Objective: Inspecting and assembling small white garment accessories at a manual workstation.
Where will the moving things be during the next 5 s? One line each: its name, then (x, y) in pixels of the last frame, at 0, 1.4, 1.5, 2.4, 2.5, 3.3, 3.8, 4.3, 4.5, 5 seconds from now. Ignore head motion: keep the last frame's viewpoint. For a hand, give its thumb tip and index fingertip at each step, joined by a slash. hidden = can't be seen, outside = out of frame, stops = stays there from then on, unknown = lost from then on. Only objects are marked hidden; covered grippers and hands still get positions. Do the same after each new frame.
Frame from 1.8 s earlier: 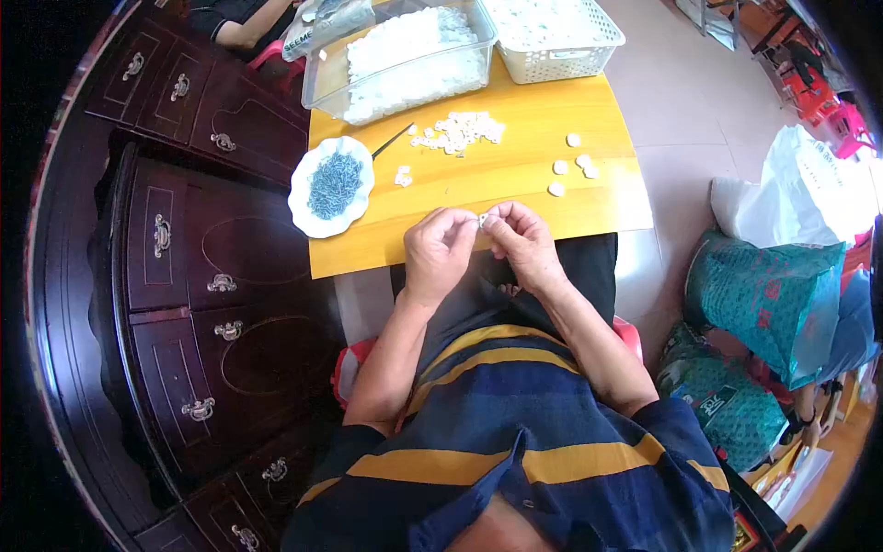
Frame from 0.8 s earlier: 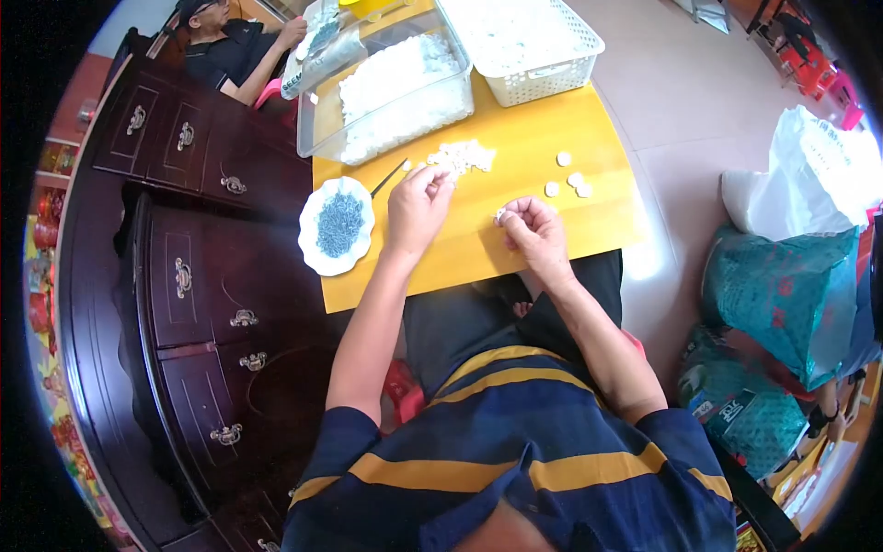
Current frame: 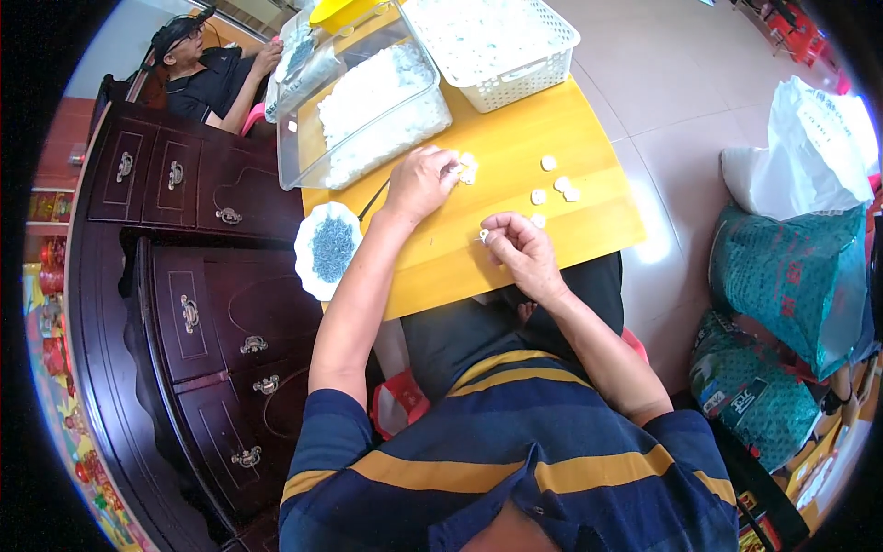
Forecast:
small white plastic base piece: (484, 235) (489, 232) (489, 233) (476, 245) (472, 247) (473, 249) (472, 250) (469, 254) stops
small white plastic cap piece: hidden (457, 233) (457, 235) (457, 253) (455, 253) (456, 254) stops
left hand: (454, 172)/(453, 164) (451, 235)/(454, 231) (451, 239)/(454, 233) (456, 258)/(457, 250) (453, 258)/(454, 247) (452, 260)/(452, 245) (453, 260)/(456, 246) (453, 260)/(459, 248) (453, 262)/(460, 249) (463, 267)/(456, 241)
right hand: (489, 234)/(483, 228) (495, 234)/(492, 225) (495, 234)/(492, 226) (480, 246)/(477, 239) (476, 248)/(473, 241) (478, 250)/(476, 245) (478, 250)/(478, 246) (474, 255)/(471, 250) (472, 255)/(469, 255) (474, 247)/(467, 254)

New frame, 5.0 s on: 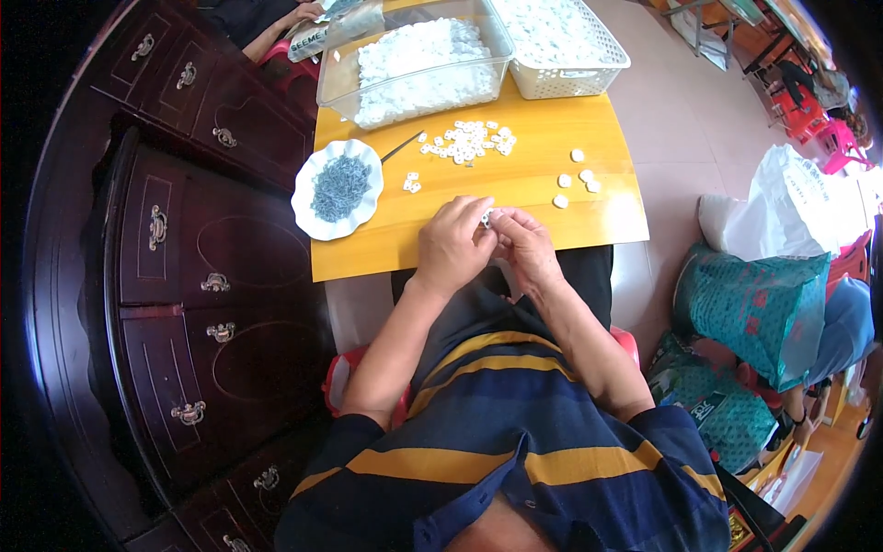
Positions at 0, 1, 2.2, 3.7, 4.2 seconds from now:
small white plastic base piece: (488, 219) (498, 222) (500, 208) (496, 227) (508, 222)
small white plastic cap piece: (486, 218) (496, 221) (500, 206) (495, 225) (506, 222)
left hand: (488, 226)/(489, 198) (498, 224)/(501, 207) (497, 215)/(494, 224) (498, 231)/(500, 218) (502, 234)/(505, 215)
right hand: (498, 212)/(488, 217) (509, 214)/(498, 220) (510, 204)/(504, 209) (505, 222)/(500, 228) (518, 218)/(514, 228)

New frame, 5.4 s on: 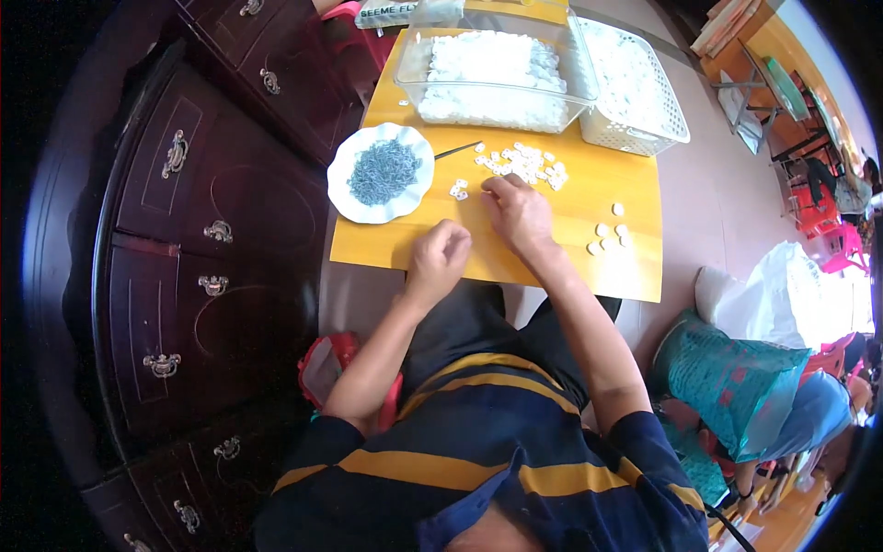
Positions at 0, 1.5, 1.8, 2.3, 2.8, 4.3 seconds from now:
small white plastic base piece: hidden hidden (486, 236) (501, 247) (498, 247) (531, 238)
left hand: (465, 238)/(465, 239) (449, 245)/(450, 236) (461, 237)/(459, 224) (491, 242)/(490, 228) (493, 242)/(494, 229) (496, 206)/(502, 191)
right hand: (485, 197)/(489, 190) (479, 212)/(485, 209) (492, 236)/(491, 231) (509, 246)/(511, 242) (504, 246)/(509, 243) (539, 235)/(545, 235)

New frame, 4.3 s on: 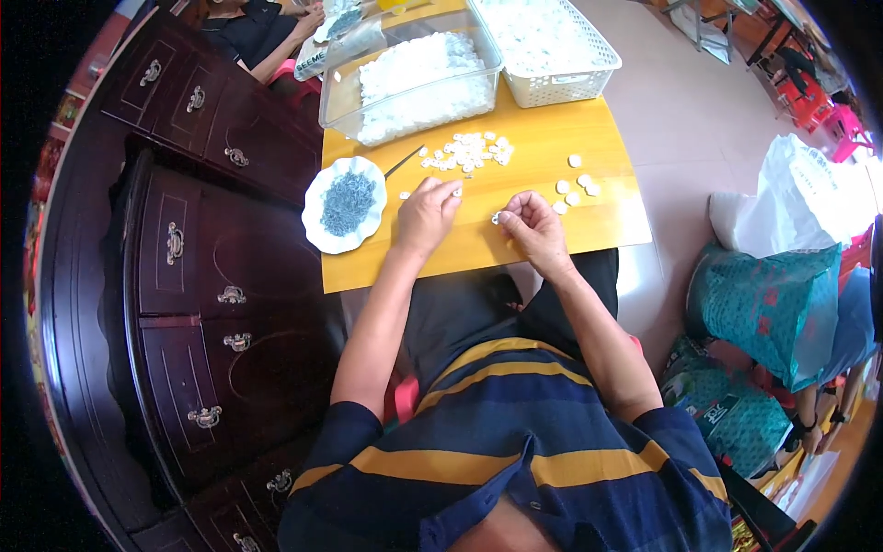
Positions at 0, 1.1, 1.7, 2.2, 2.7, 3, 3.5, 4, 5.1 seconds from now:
small white plastic cap piece: (457, 192) (469, 217) (469, 217) (475, 220) (479, 223) (481, 224) (487, 227) (487, 222) (497, 227)
left hand: (458, 199)/(459, 184) (469, 223)/(473, 221) (469, 220)/(472, 211) (480, 232)/(481, 215) (484, 234)/(485, 216) (483, 235)/(485, 218) (489, 237)/(490, 222) (499, 238)/(496, 213) (500, 230)/(501, 216)
right hand: (502, 212)/(508, 211) (508, 212)/(516, 210) (502, 219)/(507, 216) (498, 223)/(503, 222) (498, 230)/(501, 226) (498, 231)/(502, 226) (497, 230)/(499, 226) (493, 222)/(500, 218) (508, 216)/(511, 216)

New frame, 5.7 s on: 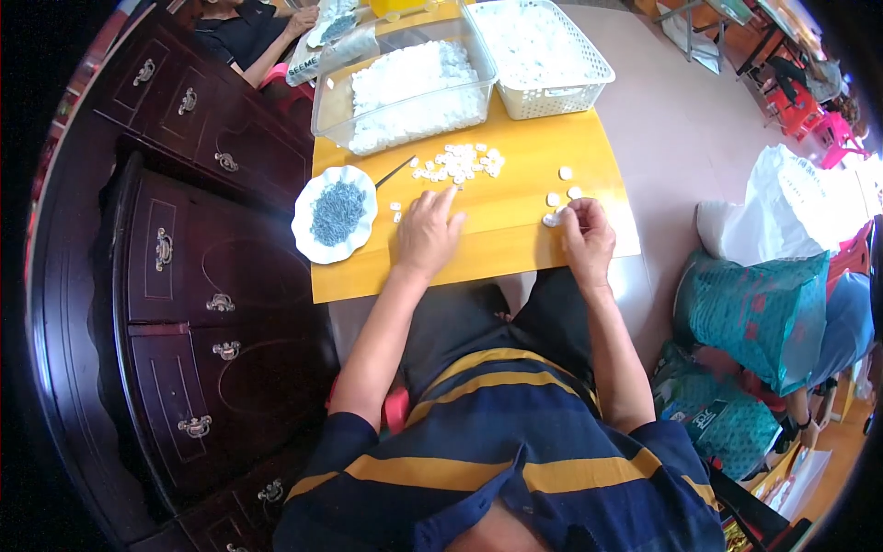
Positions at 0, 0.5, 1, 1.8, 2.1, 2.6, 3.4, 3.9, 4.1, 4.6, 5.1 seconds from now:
small white plastic base piece: (397, 217) (397, 217) (397, 217) (397, 217) (397, 217) (397, 217) (397, 217) (397, 217) (407, 220) (433, 228) (460, 237)
left hand: (463, 214)/(455, 191) (464, 189)/(460, 187) (467, 205)/(465, 206) (469, 237)/(467, 236) (466, 238)/(467, 244) (451, 231)/(453, 237) (452, 238)/(453, 240) (428, 252)/(429, 253) (414, 260)/(415, 261) (413, 260)/(414, 261) (434, 247)/(435, 250)
right hand: (566, 210)/(568, 209) (584, 204)/(589, 201) (510, 212)/(516, 207) (482, 231)/(484, 237) (480, 236)/(485, 238) (494, 191)/(500, 192) (499, 182)/(504, 181) (432, 208)/(432, 205) (409, 217)/(408, 213) (419, 228)/(426, 224) (467, 235)/(461, 231)

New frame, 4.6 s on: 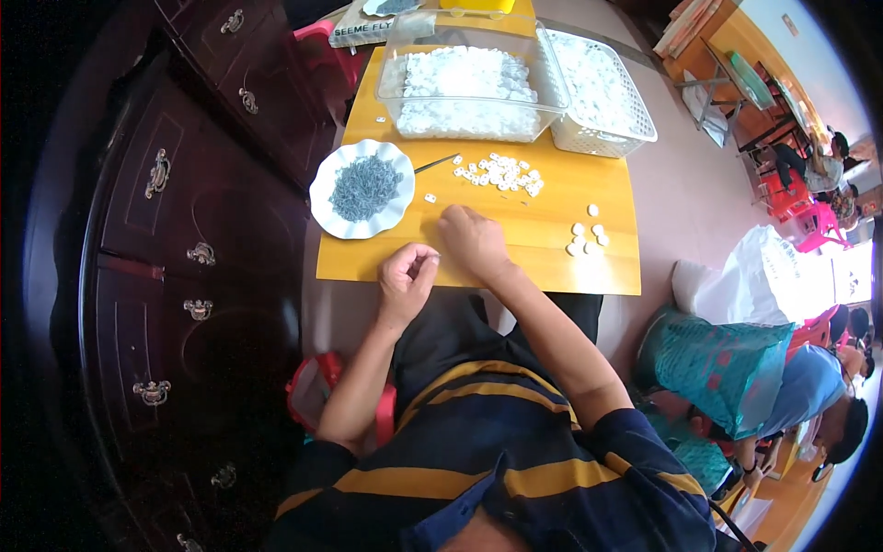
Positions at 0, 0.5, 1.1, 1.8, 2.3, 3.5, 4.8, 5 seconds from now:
small white plastic base piece: (461, 232) (486, 247) (489, 251) (489, 252) (487, 252) (506, 240) (502, 240) (497, 241)
left hand: (433, 259)/(433, 260) (457, 250)/(457, 253) (477, 248)/(474, 249) (478, 249)/(476, 252) (478, 249)/(477, 249) (477, 195)/(472, 191) (475, 234)/(479, 224) (476, 233)/(482, 224)
right hand: (438, 228)/(447, 226) (489, 246)/(483, 241) (494, 248)/(491, 245) (492, 249)/(490, 246) (491, 250)/(489, 246) (504, 239)/(502, 231) stops

